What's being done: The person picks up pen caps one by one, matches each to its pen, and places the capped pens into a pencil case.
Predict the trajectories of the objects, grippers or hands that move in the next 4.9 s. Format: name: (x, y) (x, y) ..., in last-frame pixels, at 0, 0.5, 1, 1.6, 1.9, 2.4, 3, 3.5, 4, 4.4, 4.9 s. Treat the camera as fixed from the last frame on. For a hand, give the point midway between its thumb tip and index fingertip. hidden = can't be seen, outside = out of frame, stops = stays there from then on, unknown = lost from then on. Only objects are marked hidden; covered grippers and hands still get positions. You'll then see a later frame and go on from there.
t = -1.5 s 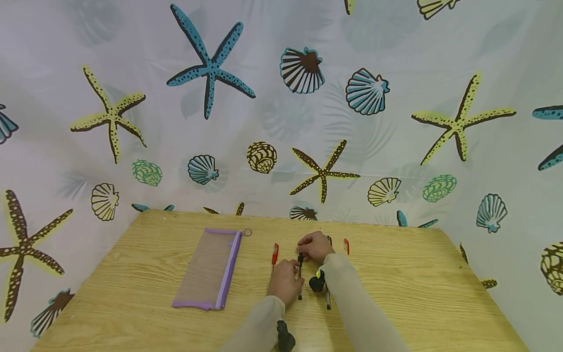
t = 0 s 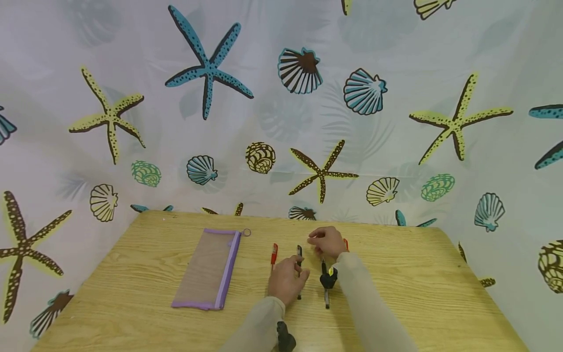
black gel pen: (326, 291) (326, 291) (326, 291) (326, 291) (326, 291) (326, 283) (327, 282) stops
left hand: (306, 260) (314, 260) (319, 261) (324, 264) (325, 266) (325, 269) (324, 274) (324, 278) (324, 285) stops
right hand: (309, 236) (316, 232) (323, 230) (328, 230) (329, 231) (328, 231) (328, 232) (327, 233) stops

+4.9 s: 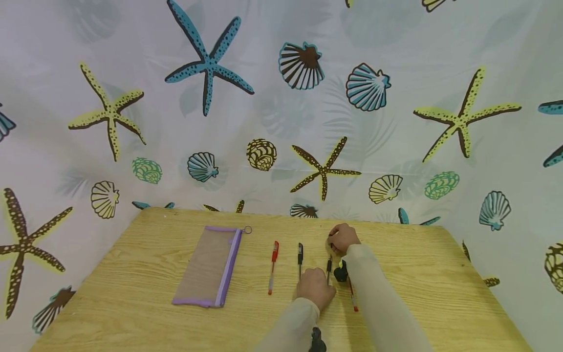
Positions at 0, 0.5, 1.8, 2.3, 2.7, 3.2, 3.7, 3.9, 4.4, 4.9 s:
black gel pen: (328, 278) (327, 274) (327, 264) stops
black pen cap: (330, 242) (330, 240) (328, 229) (328, 230) (327, 231) (328, 234) stops
left hand: (327, 284) (327, 282) (328, 264) stops
right hand: (327, 235) (328, 235) (327, 221) (327, 222) (326, 224) (326, 227) stops

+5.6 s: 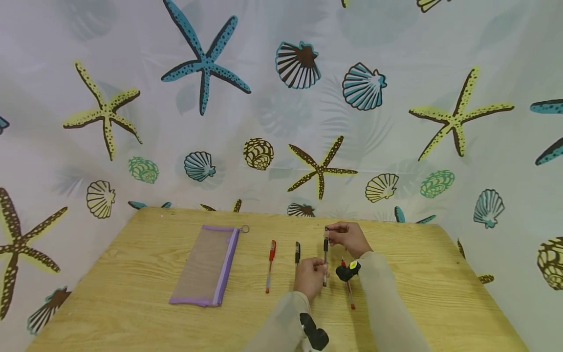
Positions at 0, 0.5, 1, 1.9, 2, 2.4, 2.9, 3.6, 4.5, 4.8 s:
black pen cap: (326, 234) (324, 233) (327, 231) (327, 232) (328, 232) (329, 232) (327, 233) (326, 233) (320, 242) (320, 244)
left hand: (327, 260) (325, 259) (327, 256) (327, 254) (327, 254) (329, 254) (329, 256) (327, 258) (329, 268) (331, 271)

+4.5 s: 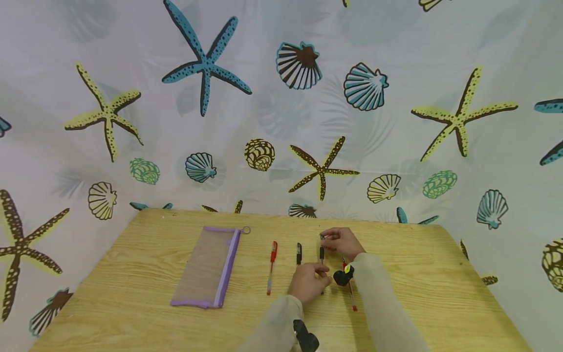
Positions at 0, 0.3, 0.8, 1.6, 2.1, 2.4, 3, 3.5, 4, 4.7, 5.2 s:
left hand: (330, 269) (332, 272) (331, 273) (331, 274) (330, 274) (330, 275) (335, 275) (342, 274) (351, 276) (356, 280) (355, 286)
right hand: (321, 235) (320, 236) (319, 240) (318, 243) (318, 242) (318, 242) (324, 237) (334, 230) (342, 228) (345, 232) (343, 237)

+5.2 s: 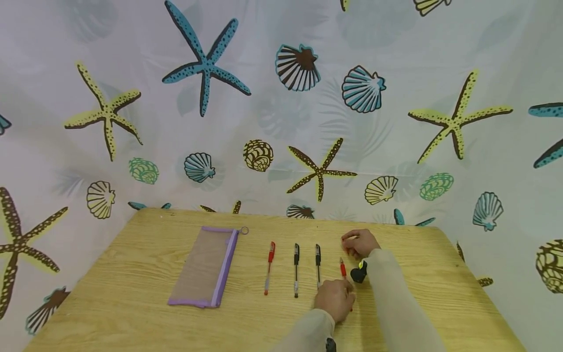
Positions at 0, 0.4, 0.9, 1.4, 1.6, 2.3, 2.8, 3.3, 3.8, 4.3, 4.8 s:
red gel pen: (346, 282) (343, 280) (345, 282) (343, 279) (341, 276) (345, 270) (342, 268) stops
left hand: (352, 286) (348, 287) (343, 293) (341, 294) (342, 293) (344, 275) stops
right hand: (341, 238) (342, 242) (342, 245) (343, 243) (344, 240) (346, 230) (345, 227) (340, 230) stops

